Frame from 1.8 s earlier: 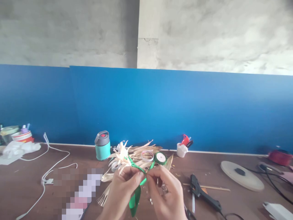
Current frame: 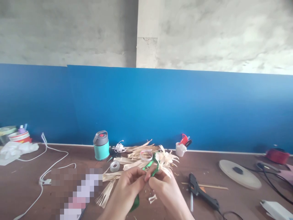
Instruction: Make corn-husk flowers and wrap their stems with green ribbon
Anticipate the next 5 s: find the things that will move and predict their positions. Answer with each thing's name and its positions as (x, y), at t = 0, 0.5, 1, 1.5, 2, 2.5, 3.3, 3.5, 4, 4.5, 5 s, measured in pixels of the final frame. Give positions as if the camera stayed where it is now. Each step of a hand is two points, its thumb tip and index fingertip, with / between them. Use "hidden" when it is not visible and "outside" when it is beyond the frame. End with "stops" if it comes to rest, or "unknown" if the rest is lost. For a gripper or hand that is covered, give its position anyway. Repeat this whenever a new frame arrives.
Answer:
corn-husk flower with green stem: (161, 161) (166, 162) (158, 157) (157, 161) (154, 167) (148, 172) (150, 172) (149, 168) (132, 147) (136, 151) (134, 155)
green ribbon: (136, 202) (139, 204) (139, 201) (129, 190) (146, 187) (132, 205) (138, 210) (138, 208) (143, 200) (138, 198) (137, 199)
left hand: (151, 172)/(149, 182) (151, 172)/(148, 178) (146, 167)/(145, 176) (144, 178)/(142, 181) (146, 192)/(143, 192) (145, 192)/(143, 200) (143, 200)/(137, 195) (145, 193)/(137, 189) (138, 164)/(134, 169) (141, 167)/(136, 173) (139, 174)/(135, 180)
right hand: (152, 183)/(148, 181) (152, 179)/(148, 176) (146, 172)/(144, 167) (148, 170)/(152, 181) (146, 180)/(145, 190) (139, 190)/(147, 201) (140, 189)/(146, 199) (142, 181)/(146, 188) (137, 178)/(135, 187) (142, 172)/(140, 181) (142, 180)/(142, 184)

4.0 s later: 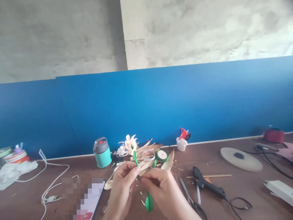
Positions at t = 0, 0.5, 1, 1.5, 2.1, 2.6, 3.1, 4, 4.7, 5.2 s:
corn-husk flower with green stem: (132, 150) (136, 153) (135, 157) (133, 156) (130, 158) (131, 155) (127, 157) (127, 159) (123, 159) (125, 158)
green ribbon: (149, 202) (143, 200) (143, 201) (140, 196) (143, 199) (141, 198) (148, 209) (140, 206) (150, 206) (143, 211)
left hand: (140, 166)/(137, 172) (142, 169)/(138, 175) (141, 175)/(139, 182) (143, 172)/(140, 181) (142, 174)/(142, 183) (143, 169)/(141, 176) (144, 173)/(142, 178) (145, 180)/(146, 186) (145, 173)/(140, 183) (143, 172)/(137, 181)
right hand: (141, 180)/(140, 189) (144, 173)/(144, 183) (145, 182)/(146, 185) (145, 178)/(150, 187) (146, 178)/(152, 189) (143, 171)/(146, 180) (143, 174)/(145, 187) (147, 183)/(148, 188) (144, 178)/(149, 187) (149, 177)/(147, 188)

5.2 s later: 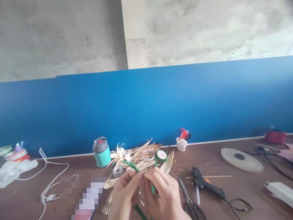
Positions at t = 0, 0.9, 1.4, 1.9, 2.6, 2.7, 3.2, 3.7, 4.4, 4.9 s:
corn-husk flower with green stem: (124, 158) (127, 154) (128, 154) (131, 157) (127, 156) (128, 156) (130, 153) (130, 154) (133, 154) (127, 157)
green ribbon: (141, 211) (136, 203) (138, 206) (131, 209) (131, 205) (132, 205) (141, 205) (143, 204) (139, 206) (137, 205)
left hand: (142, 172)/(136, 181) (141, 169)/(138, 175) (141, 174)/(137, 180) (140, 183)/(137, 188) (141, 179)/(136, 184) (141, 178)/(137, 184) (141, 171)/(138, 180) (143, 171)/(143, 179) (144, 174)/(142, 187) (141, 175)/(138, 183)
right hand: (148, 177)/(145, 189) (145, 174)/(146, 186) (142, 178)/(144, 181) (143, 193)/(142, 195) (141, 183)/(146, 187) (141, 183)/(145, 186) (140, 174)/(146, 182) (142, 173)/(142, 183) (144, 180)/(147, 189) (143, 177)/(148, 185)

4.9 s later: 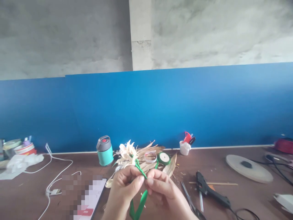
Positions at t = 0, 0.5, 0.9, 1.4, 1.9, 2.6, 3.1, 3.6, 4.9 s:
corn-husk flower with green stem: (131, 157) (130, 156) (131, 158) (130, 158) (138, 154) (157, 163) (160, 172) (158, 167) (163, 169)
green ribbon: (140, 206) (148, 209) (150, 212) (145, 206) (142, 205) outside outside (159, 216) (160, 211)
left hand: (145, 176)/(142, 184) (145, 175)/(144, 182) (148, 177)/(147, 182) (147, 174)/(148, 176) (147, 176)/(147, 185) (161, 190)/(161, 203) (165, 210)/(165, 212) (162, 200)/(159, 206) (163, 210)/(156, 215)
right hand: (147, 178)/(152, 187) (147, 176)/(149, 187) (147, 177)/(151, 191) (147, 176)/(151, 189) (147, 174)/(147, 179) (158, 182)/(158, 192) (162, 196)/(159, 204) (160, 186)/(159, 194) (163, 202)/(158, 208)

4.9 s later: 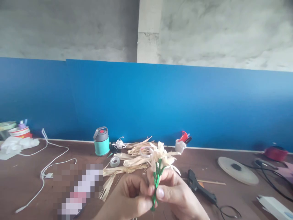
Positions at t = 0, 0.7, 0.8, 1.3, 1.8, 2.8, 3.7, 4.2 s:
corn-husk flower with green stem: (160, 163) (155, 161) (155, 161) (156, 160) (151, 158) (160, 158) (166, 195) (158, 155)
green ribbon: (154, 202) (140, 196) (139, 197) (136, 215) (152, 199) (154, 200) (148, 174) (153, 196)
left hand: (157, 201)/(149, 204) (151, 195)/(150, 205) (149, 192)/(150, 203) (155, 197)/(153, 198) (152, 192)/(143, 200) (154, 186)/(147, 196) (157, 207)/(157, 214) (152, 178)/(150, 185)
right hand: (158, 194)/(152, 198) (148, 181)/(156, 183) (149, 183)/(156, 185) (156, 191)/(149, 195) (151, 186)/(155, 189) (156, 190)/(148, 187) unknown

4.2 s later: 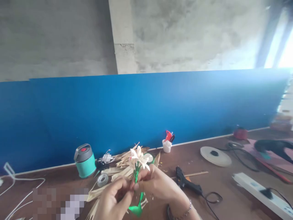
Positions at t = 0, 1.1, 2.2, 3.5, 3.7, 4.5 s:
corn-husk flower with green stem: (139, 163) (145, 153) (139, 159) (141, 163) (136, 161) (129, 161)
green ribbon: (137, 208) (135, 190) (130, 211) (135, 213) (133, 214) (132, 214)
left hand: (136, 188)/(135, 197) (118, 173)/(118, 160) (133, 186)/(136, 178) (136, 197)/(133, 193) (137, 196)/(132, 195) (139, 186)/(131, 195)
right hand: (132, 192)/(131, 193) (141, 172)/(142, 174) (136, 180)/(136, 183) (135, 187)/(134, 190) (134, 188)/(135, 191) (128, 184)/(137, 184)

